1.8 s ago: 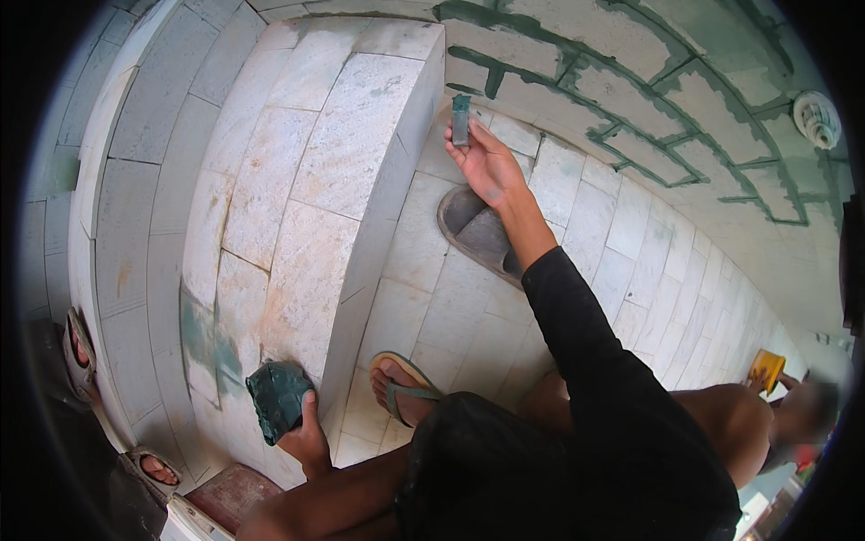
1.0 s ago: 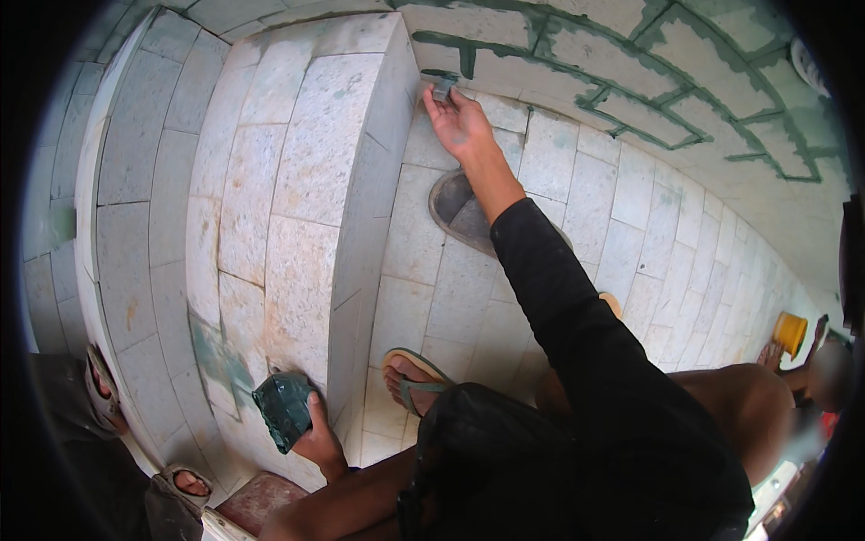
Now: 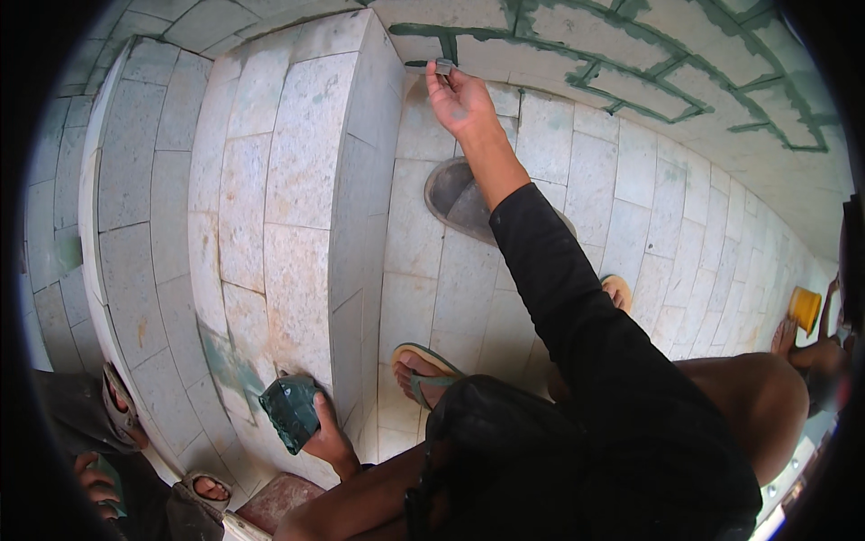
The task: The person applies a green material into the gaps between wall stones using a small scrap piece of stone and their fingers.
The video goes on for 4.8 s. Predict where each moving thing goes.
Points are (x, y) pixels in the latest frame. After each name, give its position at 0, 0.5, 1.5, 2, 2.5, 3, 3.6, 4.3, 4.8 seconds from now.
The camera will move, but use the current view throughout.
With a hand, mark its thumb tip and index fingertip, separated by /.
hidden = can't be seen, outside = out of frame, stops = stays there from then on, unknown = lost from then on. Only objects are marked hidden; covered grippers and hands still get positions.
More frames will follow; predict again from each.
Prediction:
small gray stone scraper strip: (443, 68) (437, 90) (447, 78) (445, 79) (420, 78) (449, 92) (453, 78) (460, 84) (430, 80)
right hand: (452, 70)/(441, 64) (440, 86)/(450, 79) (441, 83)/(454, 74) (440, 85)/(452, 76) (420, 81)/(428, 71) (459, 91)/(459, 85) (466, 77)/(453, 70) (461, 86)/(473, 80) (429, 83)/(452, 72)

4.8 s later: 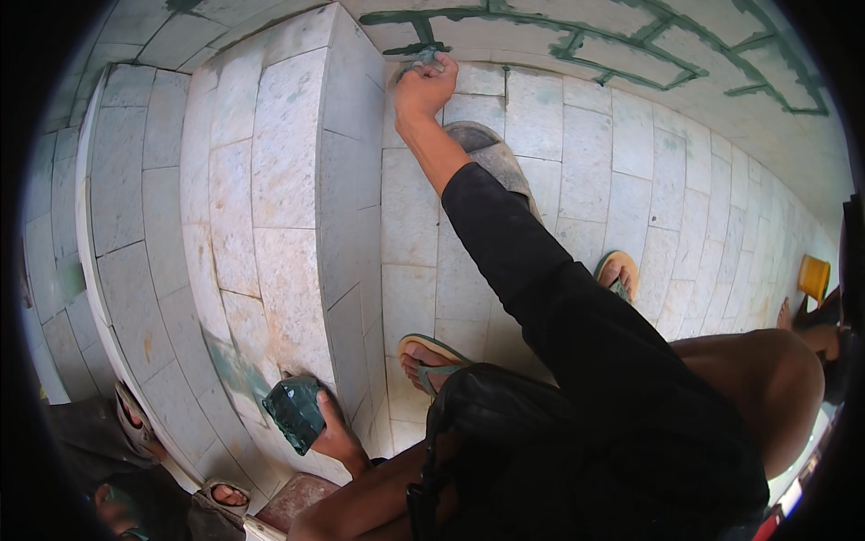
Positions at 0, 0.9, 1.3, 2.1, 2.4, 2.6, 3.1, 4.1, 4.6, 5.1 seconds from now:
small gray stone scraper strip: (416, 64) (292, 324) (284, 348) (320, 336) (308, 338) (318, 348) (321, 324) (333, 322) (333, 341) (332, 268)
plastic pouch of green grout: (296, 411) (304, 384) (305, 384) (309, 382) (308, 381) (308, 380) (308, 378) (319, 376) (326, 374) (300, 387)
left hand: (318, 394)/(291, 390) (313, 374)/(293, 362) (304, 367)/(291, 359) (310, 364)/(293, 360) unknown
right hand: (415, 66)/(437, 53) (305, 321)/(271, 290) (303, 354)/(272, 345) (340, 335)/(303, 336) (332, 341)/(297, 339) (336, 346)/(303, 349) (328, 320)/(309, 314) (329, 314)/(314, 310) (330, 339)/(320, 326) (325, 248)/(312, 259)

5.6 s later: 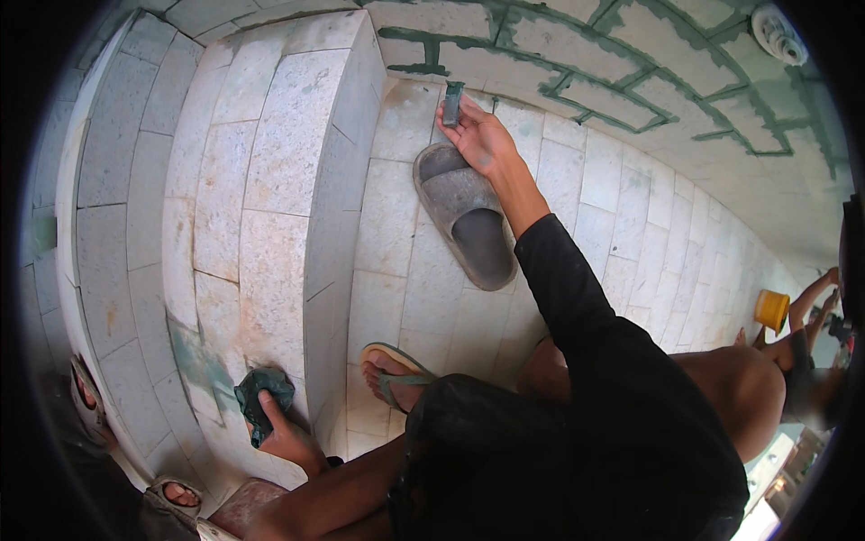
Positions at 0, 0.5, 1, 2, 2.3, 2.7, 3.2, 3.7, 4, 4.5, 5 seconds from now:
small gray stone scraper strip: (453, 104) (484, 104) (519, 101) (529, 108) (513, 101) (497, 102) (485, 98) (479, 87) (493, 100) (463, 94) (463, 92)
plastic pouch of green grout: (264, 400) (255, 404) stops
left hand: (255, 397)/(260, 395) (253, 395)/(255, 395) (246, 393)/(242, 389) (242, 391)/(235, 387) (241, 393)/(234, 388) (241, 391)/(232, 387) (243, 391)/(235, 387) (245, 394)/(239, 390) (244, 395)/(238, 389) stops
right hand: (459, 101)/(447, 92) (490, 105)/(490, 99) (519, 103)/(538, 108) (535, 107)/(540, 101) (519, 100)/(530, 95) (505, 102)/(513, 94) (489, 97)/(499, 91) (481, 85)/(496, 88) (495, 93)/(507, 96) (471, 87)/(482, 86) (473, 83)/(483, 83)

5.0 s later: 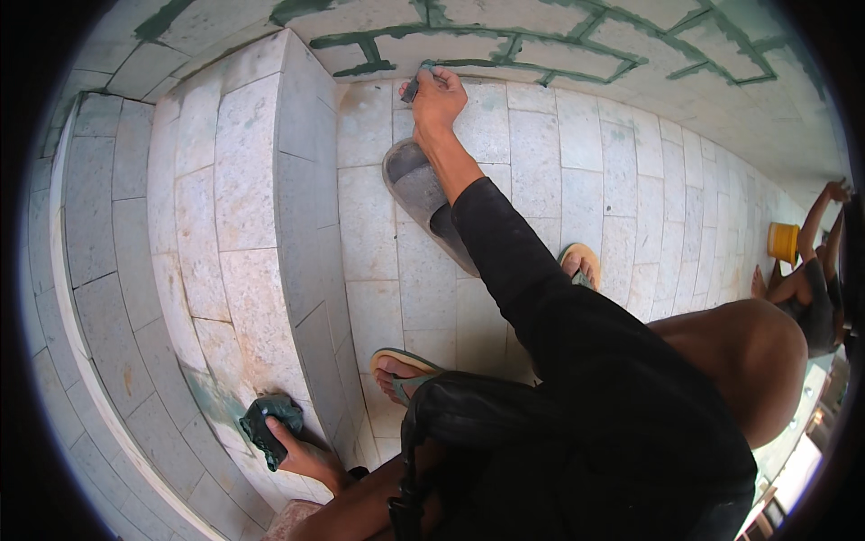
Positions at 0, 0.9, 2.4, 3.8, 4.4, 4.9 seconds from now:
small gray stone scraper strip: (416, 81) (466, 77) (256, 226) (260, 352) (237, 211) (272, 357)
plastic pouch of green grout: (270, 427) (273, 427) (267, 408) (283, 402) (279, 412) (289, 400)
left hand: (266, 419)/(258, 412) (268, 421)/(260, 413) (267, 398)/(266, 389) (283, 385)/(266, 384) (281, 393)/(263, 392) (289, 387)/(266, 383)
right hand: (424, 70)/(435, 67) (467, 69)/(479, 68) (264, 215)/(251, 207) (271, 364)/(251, 343) (249, 227)/(225, 188) (271, 362)/(260, 346)

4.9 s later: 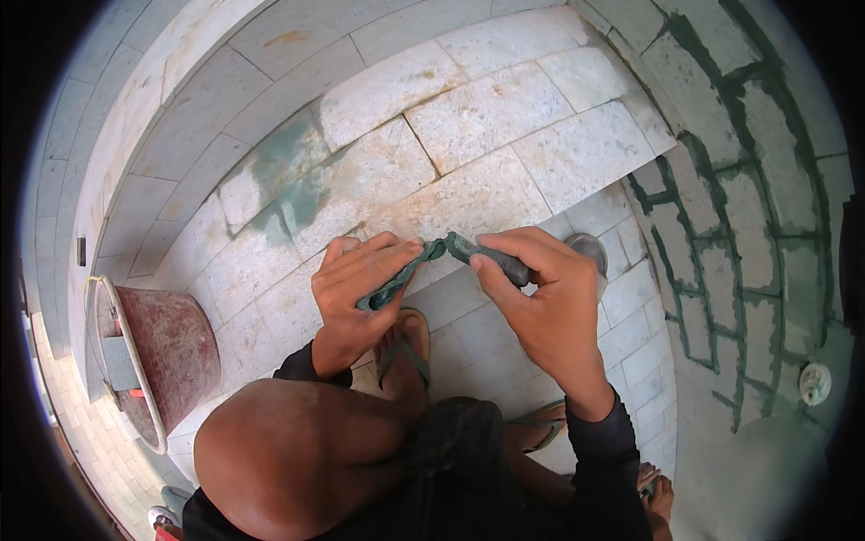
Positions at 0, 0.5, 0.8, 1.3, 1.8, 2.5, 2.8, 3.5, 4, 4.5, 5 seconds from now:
small gray stone scraper strip: (488, 260) (493, 269) (493, 286) (633, 224) (633, 231) (620, 205) (638, 239) (625, 225) (624, 209) (624, 202) (629, 231)
plastic pouch of green grout: (400, 277) (416, 284) (422, 276) (316, 270) (302, 257) (301, 256) (303, 256) (302, 255) (306, 251) stops
left hand: (406, 267)/(416, 247) (419, 289)/(429, 251) (404, 266)/(429, 246) (329, 261)/(325, 247) (320, 249)/(299, 238) (323, 250)/(299, 230) (324, 250)/(302, 231) (323, 249)/(301, 230) (328, 246)/(306, 226) (322, 244)/(301, 222) (331, 245)/(306, 225)
right hand: (484, 261)/(489, 241) (484, 268)/(488, 253) (481, 282)/(481, 266) (640, 229)/(638, 217) (636, 231)/(640, 243) (626, 207)/(631, 214) (641, 239)/(648, 245) (623, 223)/(634, 233) (624, 210)/(636, 218) (626, 202)/(636, 209) (632, 235)/(634, 243)

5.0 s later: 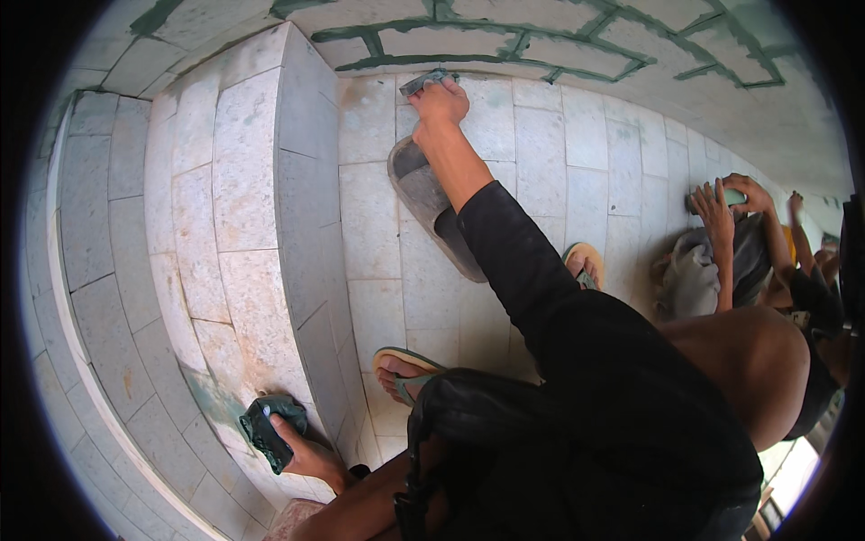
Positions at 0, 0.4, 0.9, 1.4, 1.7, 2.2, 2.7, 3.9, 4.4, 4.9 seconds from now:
small gray stone scraper strip: (423, 83) (424, 74) (419, 84) (427, 77) (426, 86) (423, 74) (462, 78) (619, 119) (709, 110) hidden
plastic pouch of green grout: (273, 429) (271, 429) (270, 431) (270, 428) (271, 429) (268, 428) (246, 426) (284, 305) (557, 268) (740, 192)
left hand: (271, 415)/(261, 414) (270, 417)/(258, 414) (268, 419)/(256, 418) (269, 416)/(255, 414) (270, 415)/(256, 413) (268, 416)/(256, 416) (237, 427)/(233, 413) (276, 303)/(271, 281) (579, 249)/(533, 217) (753, 182)/(727, 155)
right hand: (427, 83)/(442, 80) (426, 71)/(433, 71) (424, 85)/(435, 83) (436, 75)/(431, 67) (438, 87)/(431, 80) (437, 74)/(431, 66) (475, 77)/(457, 70) (633, 119)/(582, 113) (721, 112)/(689, 62) unknown

